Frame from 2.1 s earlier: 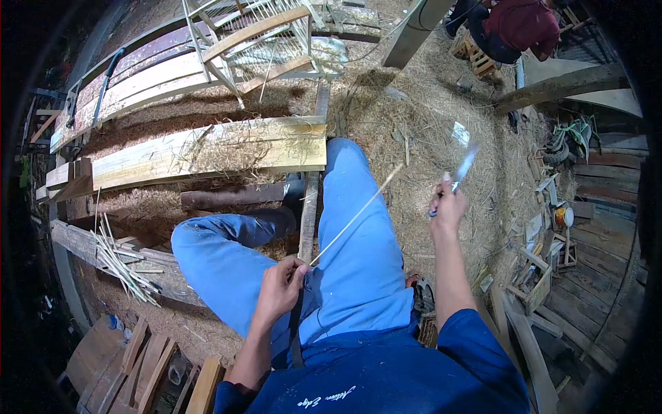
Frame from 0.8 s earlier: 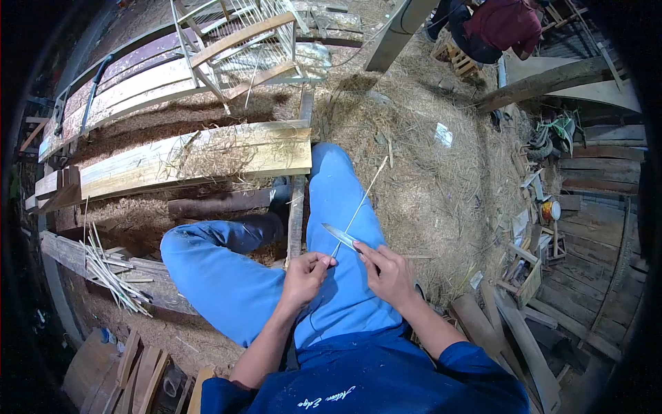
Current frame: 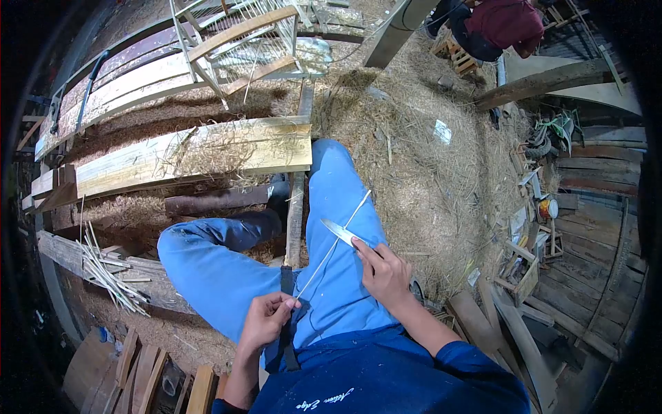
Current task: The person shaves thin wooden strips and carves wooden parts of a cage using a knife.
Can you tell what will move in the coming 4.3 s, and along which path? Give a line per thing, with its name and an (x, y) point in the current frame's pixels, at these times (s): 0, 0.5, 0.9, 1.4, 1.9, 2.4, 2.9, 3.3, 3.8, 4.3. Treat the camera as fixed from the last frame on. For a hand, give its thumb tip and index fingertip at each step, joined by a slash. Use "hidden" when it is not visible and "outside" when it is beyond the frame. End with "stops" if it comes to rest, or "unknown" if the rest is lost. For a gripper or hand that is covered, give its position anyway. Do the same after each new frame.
knife with steel blade: (346, 236) (357, 213) (393, 197) (384, 176) (382, 178) (352, 226) (362, 210) (376, 203) (349, 176) (296, 153)
thin wooden strip: (333, 246) (329, 250) (347, 250) (335, 244) (347, 223) (354, 220) (340, 247) (311, 221) (261, 165) (238, 156)
left hand: (294, 301)/(299, 307) (291, 305)/(295, 312) (302, 293)/(303, 300) (296, 292)/(296, 296) (331, 248)/(333, 249) (341, 241)/(346, 245) (323, 273)/(324, 277) (297, 258)/(299, 259) (241, 197)/(242, 188) (225, 173)/(225, 170)
right hand: (362, 256)/(356, 240) (370, 236)/(366, 220) (400, 201)/(387, 203) (375, 188)/(376, 201) (375, 193)/(370, 203) (373, 249)/(360, 230) (375, 235)/(369, 216) (378, 216)/(380, 201) (346, 190)/(350, 170) (303, 176)/(301, 154)

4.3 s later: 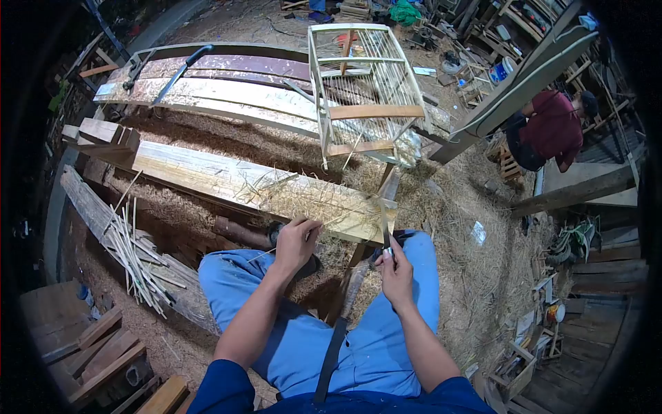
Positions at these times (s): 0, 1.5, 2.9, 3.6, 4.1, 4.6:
knife with steel blade: (385, 233) (372, 218) (427, 230) (410, 140) (408, 132) (408, 130)
thin wooden strip: (336, 218) (318, 220) (397, 276) (383, 130) (372, 104) (366, 79)
left hand: (319, 229)/(320, 225) (293, 225)/(289, 221) (302, 140)/(315, 114) (299, 89)/(301, 66) (328, 38)/(327, 29) (340, 26)/(339, 21)
right hand: (386, 253)/(389, 235) (375, 237)/(378, 212) (413, 261)/(416, 271) (393, 157)/(393, 167) (390, 144)/(388, 155) (389, 144)/(388, 154)

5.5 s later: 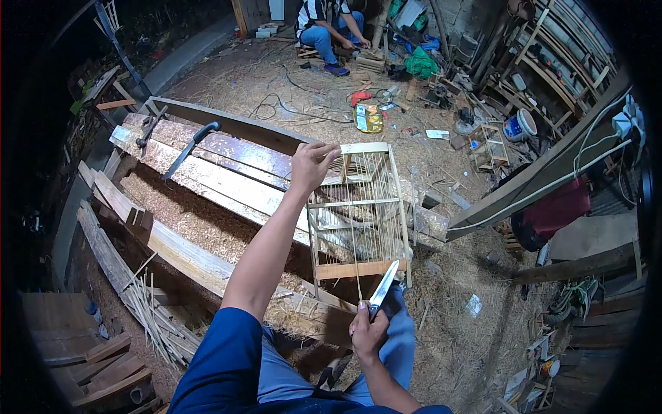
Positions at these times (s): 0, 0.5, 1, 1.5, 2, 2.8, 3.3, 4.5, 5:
knife with steel blade: (383, 289) (382, 287) (383, 287) (383, 288) (381, 287) (384, 330) (363, 352) (378, 289) (380, 288)
thin wooden strip: (352, 230) (351, 229) (352, 231) (352, 231) (352, 232) (300, 323) (323, 348) (349, 231) (350, 231)
wooden birdcage frame: (357, 213) (357, 214) (358, 214) (358, 214) (358, 213) (355, 248) (355, 248) (358, 219) (359, 217)
left hand: (337, 154)/(336, 145) (341, 157)/(334, 145) (345, 157)/(333, 143) (345, 158)/(334, 144) (346, 161)/(333, 143) (311, 339)/(310, 330) (310, 345)/(311, 339) (336, 149)/(333, 146) (338, 149)/(334, 146)
right hand: (362, 303)/(358, 311) (360, 301)/(357, 307) (360, 300)/(358, 306) (360, 301)/(359, 307) (360, 301)/(359, 306) (365, 349)/(367, 348) (351, 369)/(354, 369) (356, 302)/(353, 309) (358, 303)/(355, 310)

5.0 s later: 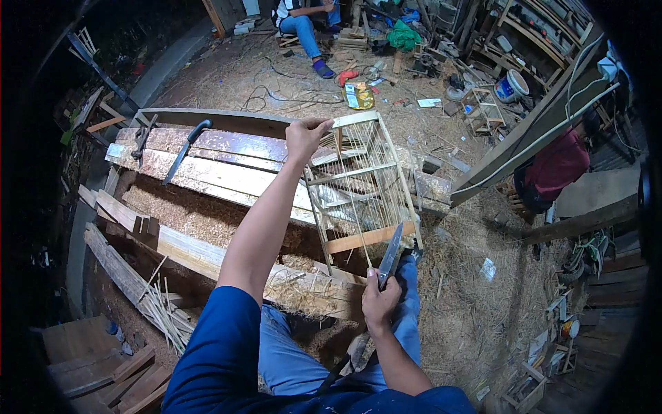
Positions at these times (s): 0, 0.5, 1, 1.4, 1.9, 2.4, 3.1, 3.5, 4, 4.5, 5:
knife with steel blade: (390, 255) (391, 257) (391, 257) (390, 256) (391, 234) (382, 228) (370, 225) (371, 223) (370, 219) (375, 223) (374, 224)
right hand: (370, 272)/(369, 281) (370, 273)/(369, 280) (370, 273)/(368, 280) (372, 270)/(370, 278) (378, 246)/(392, 255) (379, 239)/(385, 247) (364, 238)/(369, 245) stops

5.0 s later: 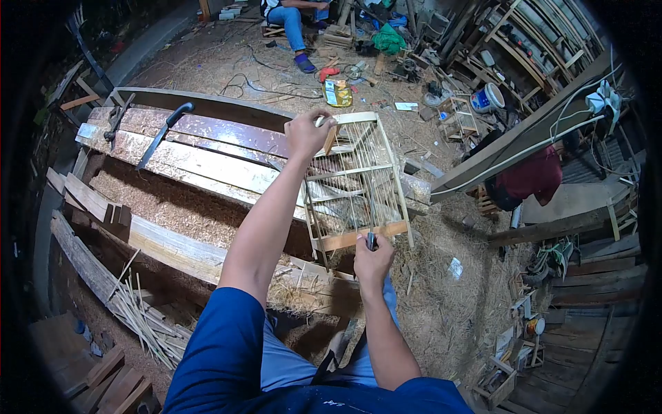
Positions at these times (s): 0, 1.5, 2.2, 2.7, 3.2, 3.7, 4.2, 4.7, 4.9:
knife with steel blade: (370, 220) (373, 226) (379, 305) (379, 348) (380, 356) (376, 356) (383, 337) (357, 325) (354, 316)
thin wooden strip: (349, 191) (347, 199) (329, 297) (307, 329) (305, 340) (300, 344) (342, 328) (339, 300) (341, 296)
left hand: (335, 121)/(326, 115) (319, 137)/(314, 131) (343, 319)/(348, 311) (343, 361)/(345, 355) (344, 367)/(348, 360) (344, 366)/(347, 361) (338, 330)/(334, 325) (332, 299)/(332, 297) (334, 297)/(334, 294)
right hand: (360, 235)/(364, 243) (361, 238)/(363, 244) (364, 319)/(370, 323) (363, 359)/(370, 356) (367, 371)/(372, 363) (363, 370)/(371, 364) (370, 348)/(377, 350) (353, 330)/(362, 319) (348, 325)/(353, 310)

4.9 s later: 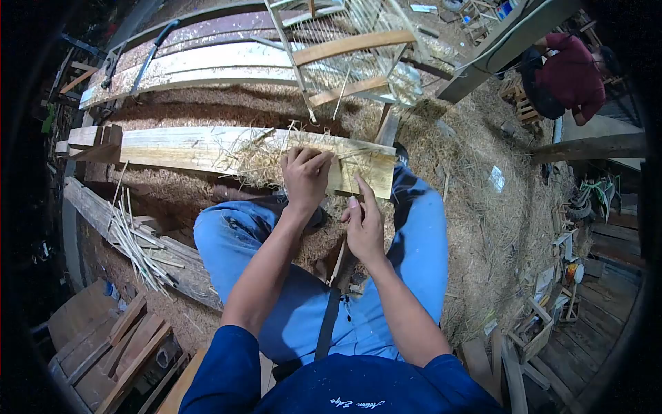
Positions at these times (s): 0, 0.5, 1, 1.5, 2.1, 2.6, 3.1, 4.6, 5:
knife with steel blade: (360, 186) (343, 166) (343, 166) (341, 166) (342, 168) (342, 167) (341, 164) (341, 159) (342, 166)
right hand: (351, 199)/(358, 176) (348, 190)/(347, 170) (347, 189)/(346, 169) (344, 187)/(344, 170) (344, 188)/(344, 173) (345, 191)/(344, 176) (345, 188)/(346, 171) (345, 185)/(346, 167) (345, 191)/(345, 172)

